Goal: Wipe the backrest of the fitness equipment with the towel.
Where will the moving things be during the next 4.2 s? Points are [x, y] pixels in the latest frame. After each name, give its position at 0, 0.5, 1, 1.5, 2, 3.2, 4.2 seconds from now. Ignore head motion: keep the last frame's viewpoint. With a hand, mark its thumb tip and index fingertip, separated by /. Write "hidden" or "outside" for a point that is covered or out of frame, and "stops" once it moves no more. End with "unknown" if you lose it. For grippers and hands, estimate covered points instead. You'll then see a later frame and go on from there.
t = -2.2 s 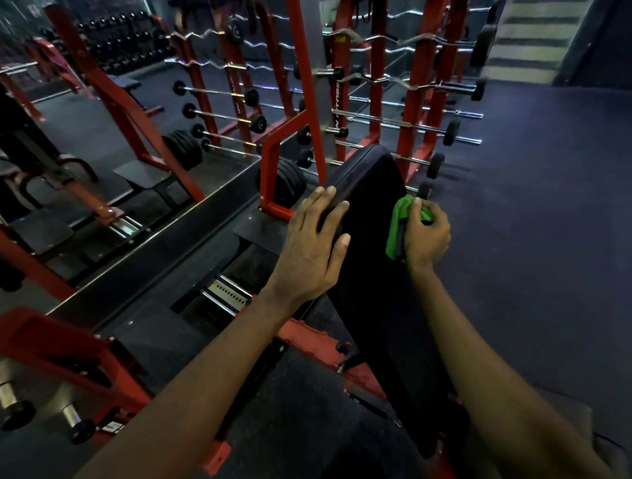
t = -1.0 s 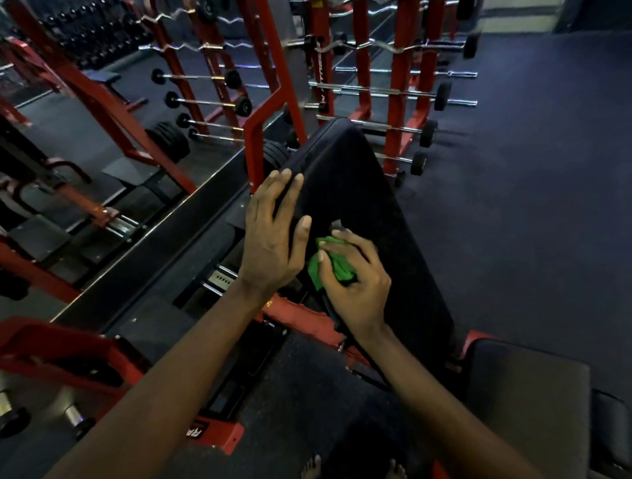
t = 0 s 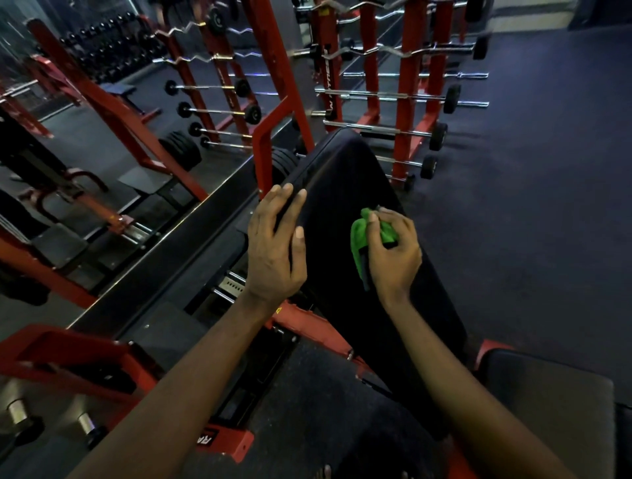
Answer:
green and black towel: [365, 244] [351, 177] [391, 209] [385, 213] [394, 228] [428, 294] [430, 273]
left hand: [297, 224]/[295, 193] [297, 223]/[296, 192] [299, 224]/[296, 190] [338, 193]/[333, 160] [348, 202]/[342, 159] [399, 239]/[399, 206] [424, 263]/[426, 235]
right hand: [374, 219]/[373, 216] [351, 143]/[352, 145] [401, 187]/[400, 188] [391, 198]/[393, 192] [402, 201]/[402, 201] [441, 279]/[439, 278] [435, 256]/[435, 257]

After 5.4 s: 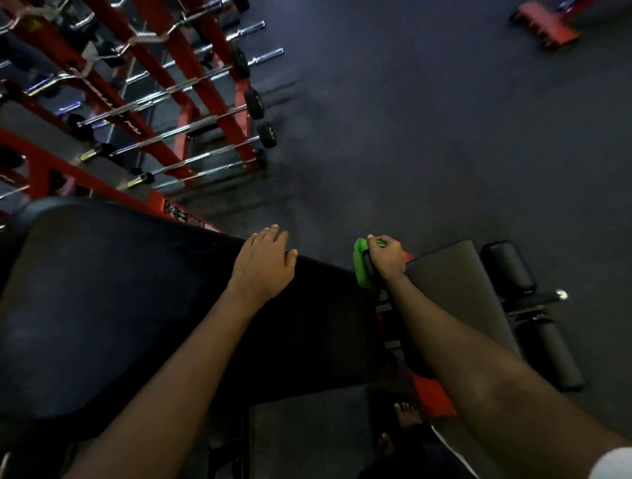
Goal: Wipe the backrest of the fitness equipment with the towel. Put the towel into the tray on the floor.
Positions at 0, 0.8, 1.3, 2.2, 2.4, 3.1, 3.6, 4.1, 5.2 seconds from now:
green and black towel: [365, 262] [346, 222] [338, 182] outside outside hidden hidden outside outside
left hand: [292, 250]/[282, 231] [235, 231]/[232, 223] [206, 222]/[207, 210] outside unknown
right hand: [369, 236]/[369, 243] [346, 177]/[344, 185] [330, 124]/[323, 136] outside outside unknown

